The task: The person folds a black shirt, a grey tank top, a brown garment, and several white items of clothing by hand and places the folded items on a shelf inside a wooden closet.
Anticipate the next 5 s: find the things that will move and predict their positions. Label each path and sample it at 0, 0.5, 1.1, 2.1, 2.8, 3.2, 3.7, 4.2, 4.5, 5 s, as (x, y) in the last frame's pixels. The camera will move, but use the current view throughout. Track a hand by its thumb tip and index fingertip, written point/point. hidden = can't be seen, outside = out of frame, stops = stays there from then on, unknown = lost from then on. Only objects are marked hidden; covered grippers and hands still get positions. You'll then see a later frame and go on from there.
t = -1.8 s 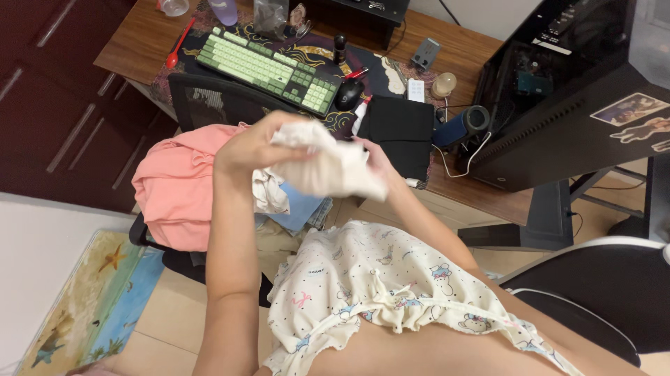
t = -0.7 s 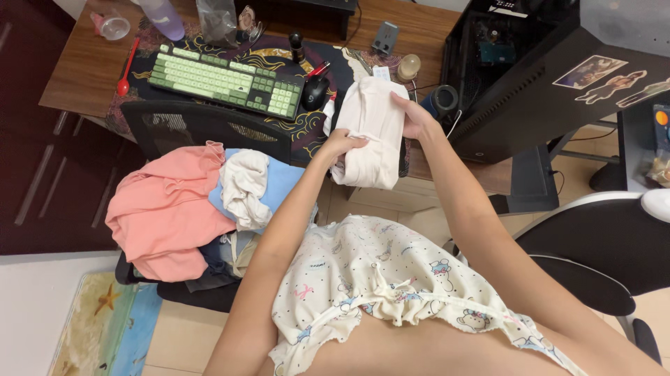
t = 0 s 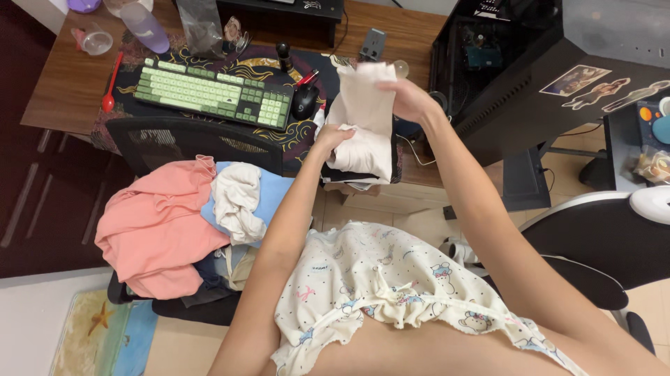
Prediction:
pale white garment: (363, 125) (359, 140) (362, 135) (364, 133) (364, 121) (365, 120) (357, 119) (343, 128) stops
white ruffle-edged shorts: (238, 202) (238, 202) (238, 202) (238, 202) (238, 202) (238, 202) (238, 202) (238, 202) (238, 202) (220, 175)
left hand: (354, 131)/(350, 130) (331, 113)/(335, 121) (331, 112)/(340, 115) (358, 144)/(357, 132) (350, 135)/(327, 129) (353, 113)/(339, 101) (347, 118)/(330, 90) (353, 130)/(348, 105) (320, 138)/(307, 119) (215, 168)/(206, 165)
right hand: (379, 85)/(366, 84) (388, 134)/(394, 142) (390, 119)/(395, 132) (387, 111)/(372, 127) (381, 136)/(389, 138) (370, 108)/(368, 110) (368, 116)/(366, 107) (357, 120)/(357, 98) (349, 124)/(351, 101) (296, 136)/(295, 117)

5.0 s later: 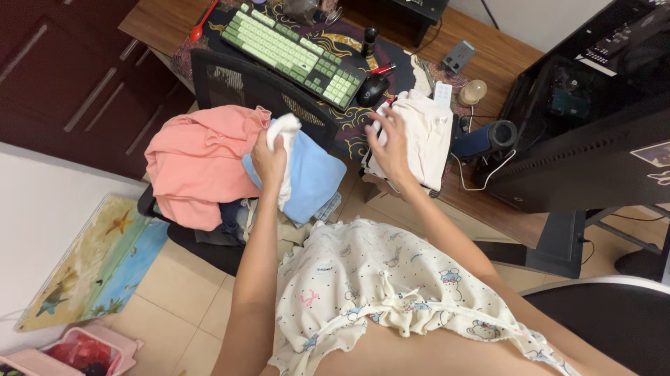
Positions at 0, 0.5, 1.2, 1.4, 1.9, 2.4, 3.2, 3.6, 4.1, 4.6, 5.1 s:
white ruffle-edged shorts: (283, 146) (316, 155) (314, 148) (292, 167) (309, 165) (286, 153) (296, 168) (288, 167) (229, 105) (199, 77) (277, 170)
left hand: (279, 139)/(273, 133) (281, 130)/(285, 120) (285, 140)/(285, 139) (266, 130)/(268, 123) (267, 130)/(282, 151) (215, 147)/(221, 142) (286, 135)/(283, 123) (253, 156)/(249, 142) (141, 82)/(119, 86) (107, 50)/(95, 50) (279, 194)/(278, 190)
right hand: (366, 131)/(372, 114) (342, 145)/(335, 133) (330, 123)/(327, 113) (315, 159)/(315, 113) (294, 129)/(291, 131) (329, 99)/(325, 103) (298, 130)/(289, 104) (292, 140)/(292, 132) (249, 83)/(243, 66) (219, 25)/(213, 12) (319, 181)/(314, 176)

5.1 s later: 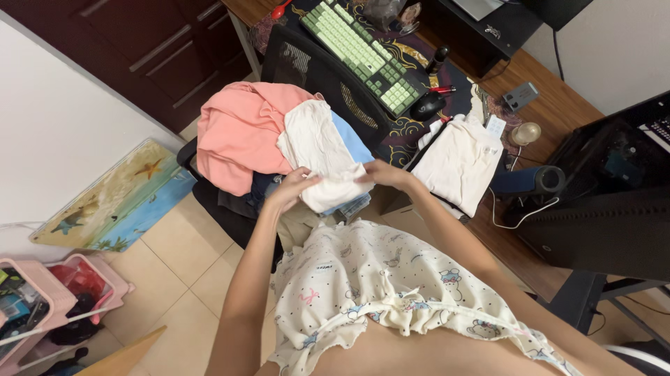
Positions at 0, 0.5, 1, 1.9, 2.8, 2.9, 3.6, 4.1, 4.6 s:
white ruffle-edged shorts: (322, 157) (316, 151) (304, 146) (452, 119) (482, 142) (482, 142) (466, 158) (466, 156) (416, 144)
stack of folded clothes: (434, 183) (434, 183) (434, 183) (434, 183) (434, 183) (434, 183) (442, 180) (445, 180) (404, 167)
left hand: (318, 179)/(317, 175) (305, 157)/(303, 153) (287, 148)/(267, 161) (440, 89)/(439, 87) (468, 152)/(476, 129) (467, 149)/(474, 126) (455, 145)/(436, 145) (448, 144)/(435, 157) (390, 140)/(382, 151)
right hand: (357, 180)/(353, 174) (338, 159)/(347, 146) (322, 143)/(337, 146) (477, 135)/(477, 122) (469, 153)/(478, 136) (469, 152)/(478, 135) (490, 169)/(483, 184) (493, 167)/(469, 170) (456, 145)/(434, 155)

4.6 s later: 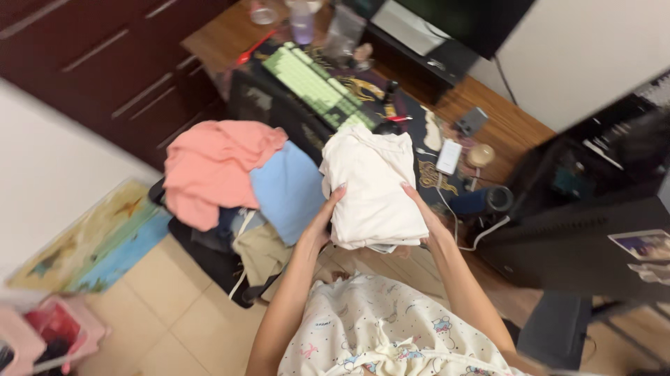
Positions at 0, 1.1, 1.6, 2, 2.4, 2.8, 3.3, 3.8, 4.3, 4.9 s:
white ruffle-edged shorts: (372, 188) outside hidden outside hidden hidden hidden hidden hidden hidden
stack of folded clothes: (373, 209) outside outside outside outside outside outside hidden hidden hidden
right hand: (407, 186)/(394, 196) outside unknown

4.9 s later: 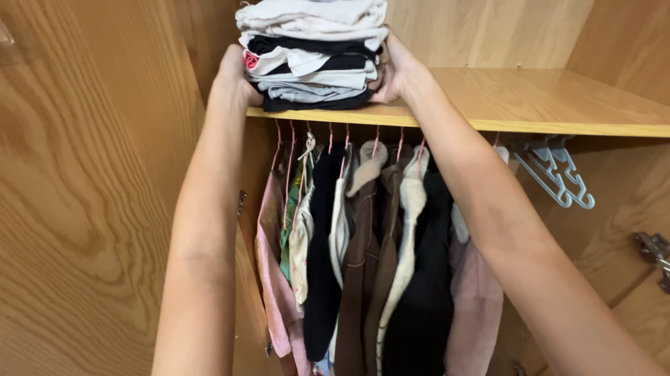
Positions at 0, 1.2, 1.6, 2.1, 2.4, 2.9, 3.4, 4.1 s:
left hand: (252, 40)/(274, 43) (366, 327)/(347, 300) outside unknown
right hand: (378, 18)/(347, 58) (442, 309)/(461, 286) outside unknown

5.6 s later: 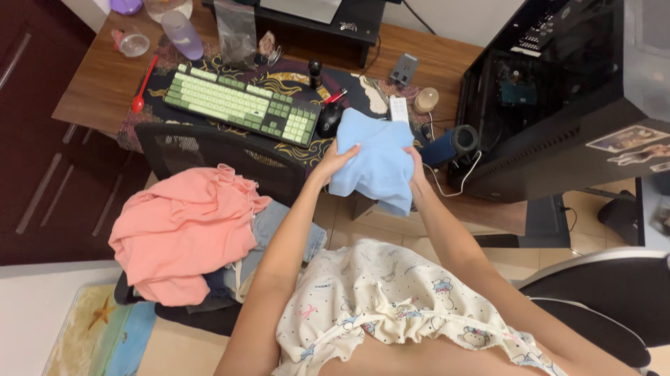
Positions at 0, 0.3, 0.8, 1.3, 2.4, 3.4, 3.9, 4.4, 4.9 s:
light blue garment: (375, 159) (374, 156) (372, 140) (347, 137) stops
salmon pink garment: (184, 233) (184, 233) (184, 233) (184, 233) (162, 221) (256, 227) (248, 241) (237, 240) (187, 241)
left hand: (358, 145)/(348, 134) (361, 145)/(352, 138) (354, 143)/(334, 127) (357, 171)/(354, 145) (189, 209)/(183, 204) (248, 258)/(230, 240) (231, 247)/(230, 222) (129, 238)/(135, 222) (20, 264)/(36, 226)
right hand: (402, 145)/(385, 146) (390, 147)/(392, 153) (389, 155)/(395, 149) (359, 157)/(363, 136) (260, 222)/(251, 215) (289, 208)/(271, 204) (261, 225)/(270, 220) (319, 165)/(311, 160) (306, 174)/(329, 164)

